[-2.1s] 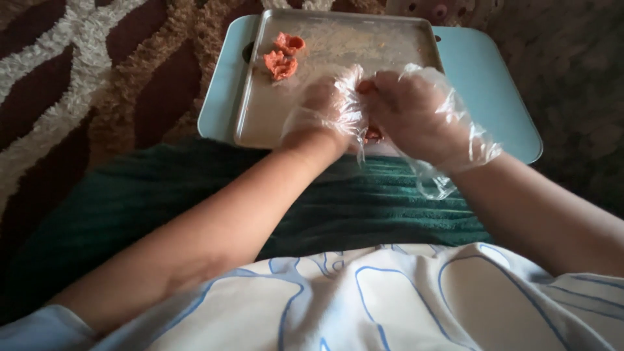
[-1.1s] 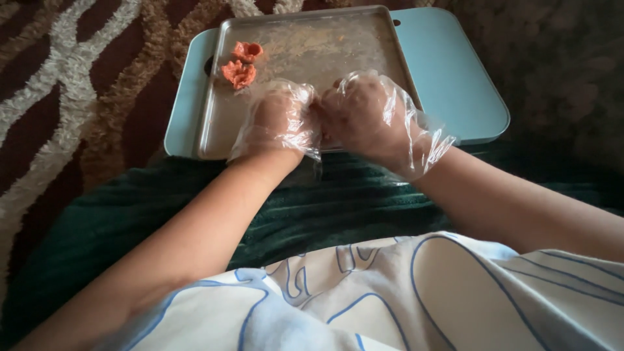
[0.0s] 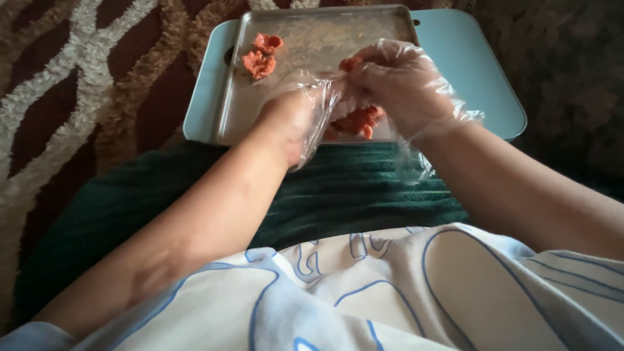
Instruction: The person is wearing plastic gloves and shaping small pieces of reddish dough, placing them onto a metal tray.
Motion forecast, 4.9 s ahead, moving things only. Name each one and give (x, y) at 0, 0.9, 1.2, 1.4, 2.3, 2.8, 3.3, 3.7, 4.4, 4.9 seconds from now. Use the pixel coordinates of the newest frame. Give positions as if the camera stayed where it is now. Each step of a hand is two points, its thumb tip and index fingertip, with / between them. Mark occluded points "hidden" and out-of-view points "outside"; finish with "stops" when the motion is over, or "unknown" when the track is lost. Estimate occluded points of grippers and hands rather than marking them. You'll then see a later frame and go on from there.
reddish dough piece: (350, 66) (398, 62) (387, 70) (387, 73) (361, 78) (359, 60) (351, 67) (353, 71) (347, 82) (371, 69)
left hand: (348, 76)/(355, 83) (332, 88)/(339, 95) (337, 95)/(357, 118) (329, 99)/(345, 112) (349, 78)/(355, 87) (346, 77)/(345, 80) (347, 78)/(347, 89) (346, 71)/(342, 71) (334, 76)/(346, 74) (331, 86)/(335, 106)
right hand: (350, 72)/(345, 71) (403, 52)/(406, 48) (391, 62)/(391, 59) (391, 64)/(391, 62) (371, 80)/(354, 65) (353, 67)/(343, 49) (354, 75)/(349, 59) (353, 73)/(342, 61) (346, 81)/(335, 79) (368, 77)/(360, 68)

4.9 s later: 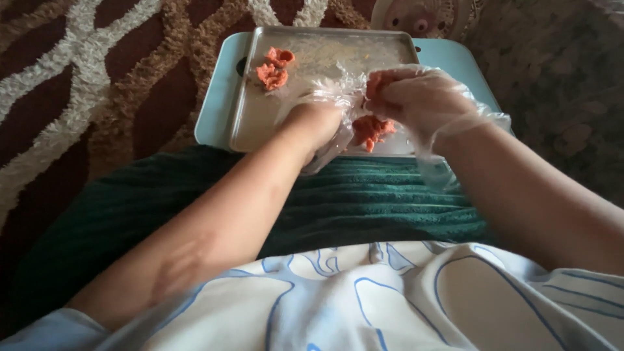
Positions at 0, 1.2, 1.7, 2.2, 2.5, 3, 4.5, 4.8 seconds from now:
reddish dough piece: (377, 89) (375, 83) (361, 86) (370, 97) (375, 83) (351, 91) (365, 89) (357, 86)
left hand: (340, 102)/(342, 121) (369, 85)/(377, 87) (311, 104)/(323, 102) (362, 97)/(362, 94) (358, 98)/(352, 85) (349, 97)/(326, 96) (346, 82)/(338, 73) (356, 87)/(347, 82)
right hand: (374, 96)/(367, 87) (383, 64)/(378, 68) (355, 85)/(361, 90) (364, 98)/(364, 102) (372, 90)/(371, 97) (349, 95)/(347, 96) (364, 96)/(356, 94) (360, 89)/(353, 94)

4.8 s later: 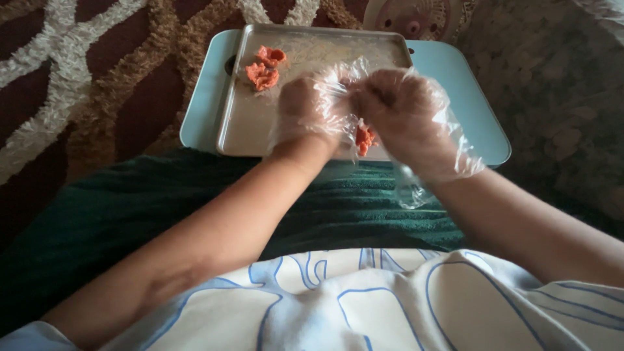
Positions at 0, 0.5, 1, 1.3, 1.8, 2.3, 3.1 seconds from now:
reddish dough piece: (352, 90) (364, 88) (358, 89) (348, 91) (353, 100) (353, 93) (362, 96)
left hand: (351, 91)/(342, 85) (357, 94)/(358, 92) (318, 116)/(306, 96) (322, 105)/(321, 102) (345, 100)/(343, 107) (357, 109)/(354, 106) (337, 126)/(318, 117)
right hand: (356, 93)/(348, 99) (372, 93)/(371, 114) (349, 88)/(347, 108) (351, 93)/(346, 111) (357, 94)/(358, 121) (347, 94)/(355, 107) (348, 95)/(366, 120)

